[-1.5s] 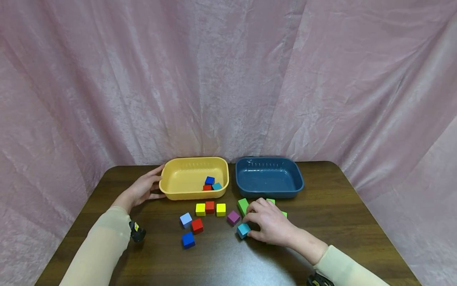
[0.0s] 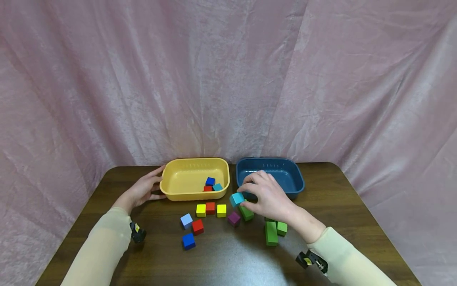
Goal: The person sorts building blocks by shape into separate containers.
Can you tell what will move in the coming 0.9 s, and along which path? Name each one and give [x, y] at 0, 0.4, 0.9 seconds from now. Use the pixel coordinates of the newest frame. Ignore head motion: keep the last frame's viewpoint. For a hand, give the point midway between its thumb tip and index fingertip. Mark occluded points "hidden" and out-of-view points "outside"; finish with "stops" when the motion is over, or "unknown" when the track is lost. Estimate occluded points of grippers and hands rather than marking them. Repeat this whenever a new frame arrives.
teal cube: [237, 199] [232, 191] [223, 179]
right hand: [238, 199] [232, 191] [224, 179]

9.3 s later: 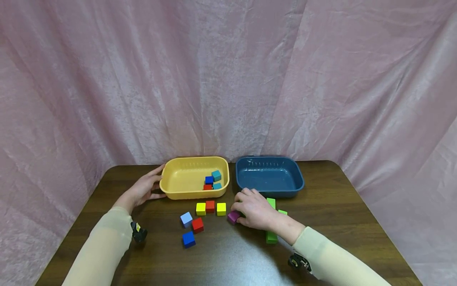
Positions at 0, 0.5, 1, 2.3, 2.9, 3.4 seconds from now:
purple cube: [233, 217] [234, 216] [234, 205] [225, 179] [221, 170] [220, 166]
right hand: [232, 215] [233, 215] [233, 206] [225, 179] [221, 171] [220, 167]

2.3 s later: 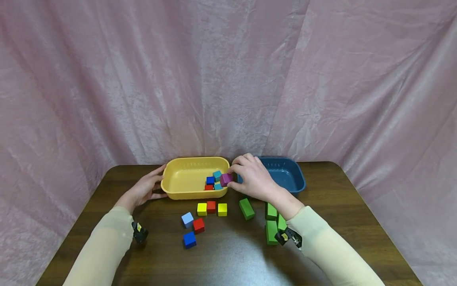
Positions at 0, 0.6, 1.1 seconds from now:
purple cube: [226, 180] [222, 171] [221, 167]
right hand: [226, 180] [223, 171] [222, 168]

